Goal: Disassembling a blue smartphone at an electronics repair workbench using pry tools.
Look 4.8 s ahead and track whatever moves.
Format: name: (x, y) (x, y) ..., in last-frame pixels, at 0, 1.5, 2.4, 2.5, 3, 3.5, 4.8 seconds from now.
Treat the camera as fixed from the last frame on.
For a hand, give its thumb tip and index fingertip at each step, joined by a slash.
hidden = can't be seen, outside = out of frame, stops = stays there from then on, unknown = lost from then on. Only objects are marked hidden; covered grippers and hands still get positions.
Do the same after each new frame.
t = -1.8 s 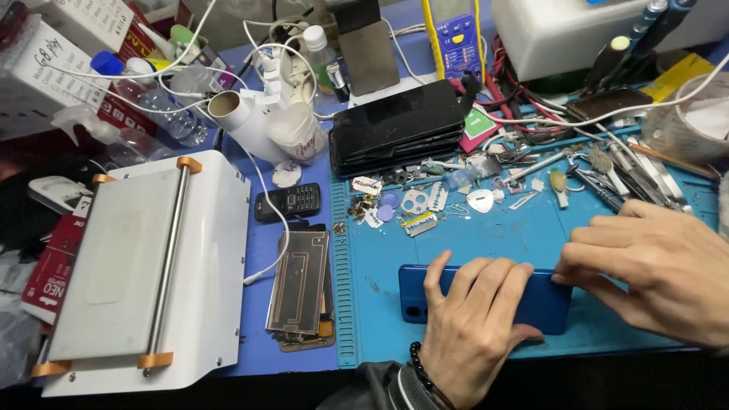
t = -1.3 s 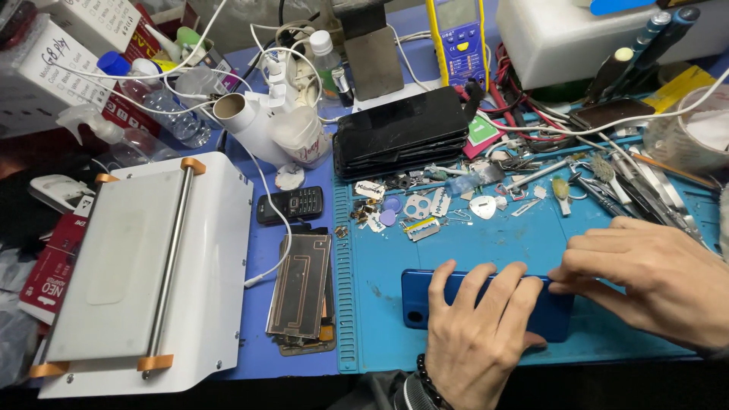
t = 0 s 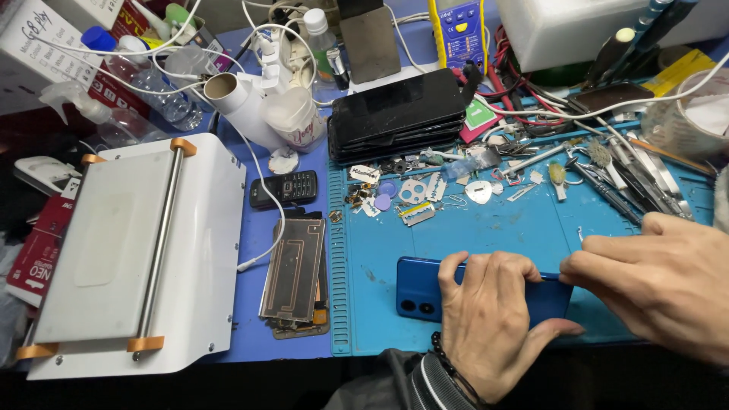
left hand: (581, 322)/(537, 275) (574, 319)/(528, 272) (578, 321)/(529, 275) (575, 321)/(529, 275) (574, 319)/(527, 273) (577, 320)/(526, 272) (558, 322)/(542, 272)
right hand: (577, 285)/(573, 276) (582, 291)/(578, 282) (589, 297)/(581, 285) (581, 295)/(574, 283) (577, 290)/(575, 289) (582, 295)/(578, 287) (572, 289)/(569, 280)

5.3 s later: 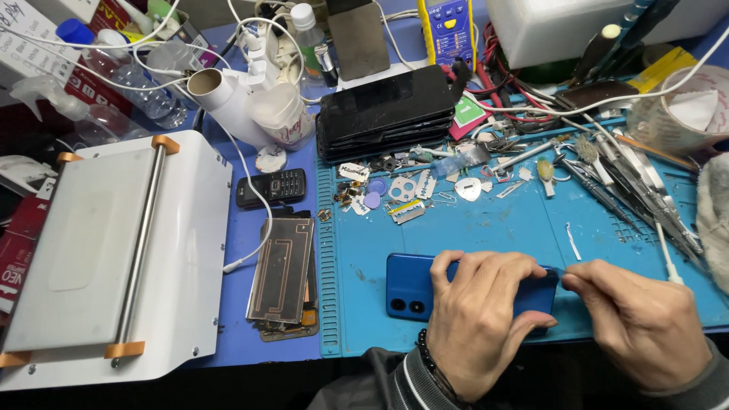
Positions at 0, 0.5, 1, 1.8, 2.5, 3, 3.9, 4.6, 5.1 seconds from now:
small thin metal pry tool: (559, 273) (556, 274) (556, 271) (560, 278) (565, 282) (563, 297) (562, 293) (564, 305) (559, 322)
left hand: (555, 317)/(540, 273) (556, 319)/(541, 271) (556, 335)/(535, 261) (554, 331)/(533, 272) (551, 328)/(530, 270) (554, 331)/(528, 271) (553, 330)/(528, 271) (554, 333)/(529, 281) (548, 332)/(526, 284)
right hand: (579, 292)/(570, 277) (573, 295)/(568, 281) (596, 305)/(568, 265) (581, 294)/(575, 288) (591, 304)/(576, 286) (585, 318)/(573, 301) (581, 310)/(573, 296) (586, 326)/(575, 310) (578, 342)/(566, 324)

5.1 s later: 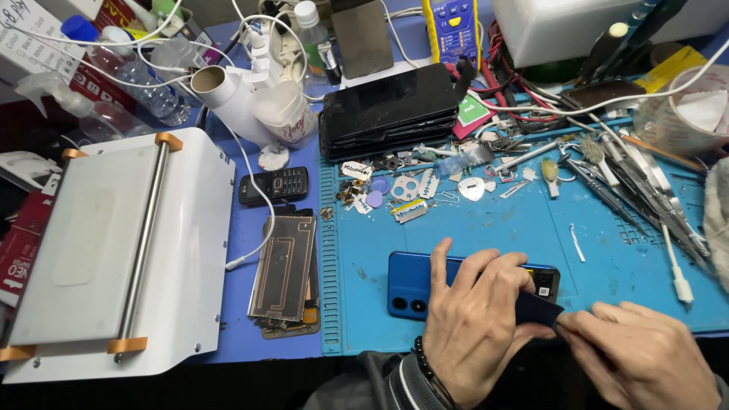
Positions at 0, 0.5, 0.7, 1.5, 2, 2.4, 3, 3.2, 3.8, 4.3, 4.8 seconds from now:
blue smartphone: (473, 290) (473, 294) (473, 299) (496, 253) (444, 245) stops
small thin metal pry tool: (558, 321) hidden hidden hidden (474, 192) (463, 191) (481, 195) (484, 201) (468, 209) (481, 210) (482, 207)
left hand: (548, 329)/(527, 281) (529, 331)/(530, 269) (526, 323)/(529, 286) (502, 245)/(475, 222) (434, 218)/(401, 213) (468, 241)/(412, 188) (482, 229)/(459, 207) (490, 225)/(460, 226) (481, 221)/(451, 220) (480, 230)/(445, 227) (485, 240)/(447, 223)
right hand: (577, 341)/(566, 323) (577, 344)/(568, 329) (577, 346)/(574, 335) (583, 260)/(572, 234) (502, 205)/(476, 182) (487, 206)/(468, 184) (522, 203)/(500, 177) (534, 204)/(511, 180) (498, 210)/(492, 196) (502, 213)/(505, 190) (501, 222)/(500, 203)

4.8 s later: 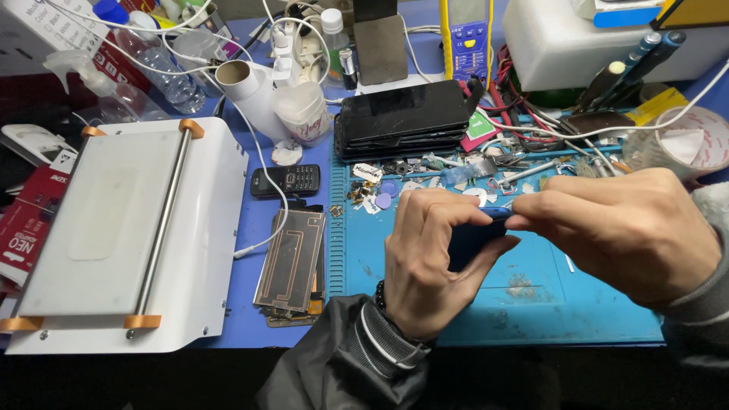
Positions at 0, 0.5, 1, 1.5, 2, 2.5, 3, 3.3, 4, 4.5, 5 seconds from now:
blue smartphone: (470, 237) (470, 239) (471, 242) (469, 242) (473, 243) (474, 243) (462, 240) (462, 236) (459, 239) (460, 248) (467, 240)
small thin metal pry tool: (509, 208) (512, 225) (511, 238) (504, 241) (504, 251) (499, 253) (493, 250) (492, 255) (518, 257) (485, 270) (514, 264)
left hand: (512, 238)/(481, 217) (504, 237)/(484, 225) (507, 243)/(485, 228) (493, 257)/(482, 232) (495, 256)/(482, 234) (494, 264)/(479, 233) (490, 267)/(464, 233) (497, 266)/(460, 232) (493, 267)/(461, 223) (491, 279)/(451, 235) (490, 281)/(465, 240)
right hand: (526, 224)/(527, 205) (537, 230)/(522, 218) (537, 243)/(521, 230) (526, 247)/(518, 240) (523, 259)/(513, 250) (517, 267)/(508, 256) (507, 264)/(495, 247) (509, 271)/(496, 255) (531, 269)/(520, 266) (502, 282)/(494, 264) (524, 277)/(514, 265)

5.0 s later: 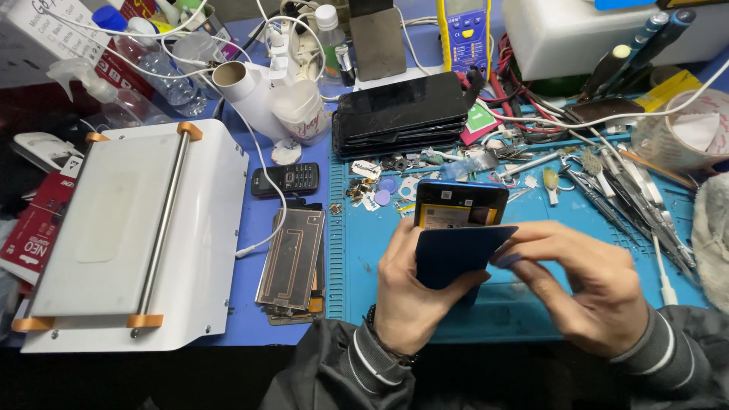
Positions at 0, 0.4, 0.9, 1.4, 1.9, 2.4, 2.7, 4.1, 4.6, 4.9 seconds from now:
small thin metal pry tool: (507, 260) (491, 259) (491, 264) (491, 266) (486, 269) (483, 272) (493, 272) hidden hidden hidden
left hand: (482, 277)/(456, 236) (483, 280)/(466, 252) (480, 283)/(447, 274) (479, 281)/(439, 282) (479, 282)/(439, 281) (475, 284)/(443, 281) (474, 290)/(450, 281) (467, 290)/(446, 283) stops
right hand: (517, 272)/(507, 261) (503, 278)/(493, 261) (507, 280)/(497, 264) (505, 280)/(494, 270) (501, 283)/(495, 274) (498, 284)/(487, 272) (507, 286)/(495, 272) (506, 288)/(491, 271) (510, 295)/(492, 274) (505, 301)/(489, 276)

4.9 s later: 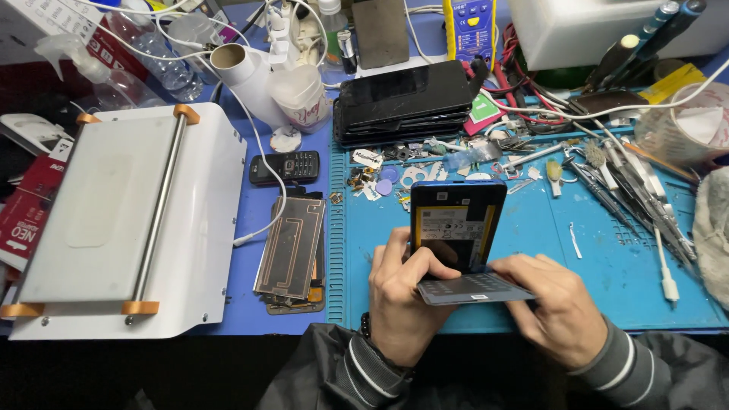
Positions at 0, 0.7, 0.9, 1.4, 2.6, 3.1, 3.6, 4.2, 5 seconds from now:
blue smartphone: (456, 237) (412, 224) (417, 215) (425, 219) (469, 233) (477, 230) (482, 229) (488, 241) (492, 245)
small thin metal pry tool: hidden (549, 246) (526, 264) (506, 275) (517, 263) (522, 272) hidden hidden hidden
left hand: (466, 285)/(448, 282) (459, 252)/(433, 255) (449, 238)/(433, 232) (466, 258)/(451, 238) (499, 290)/(497, 269) (507, 286)/(499, 269) (505, 286)/(498, 271) (499, 291)/(497, 275) (493, 290)/(494, 274)
right hand: (506, 297)/(491, 271) (554, 265)/(542, 255) (529, 283)/(515, 279) (518, 295)/(505, 277) (532, 272)/(527, 263) (528, 280)/(528, 270) (531, 283)/(523, 264) (537, 299)/(522, 270) (539, 305)/(521, 276)

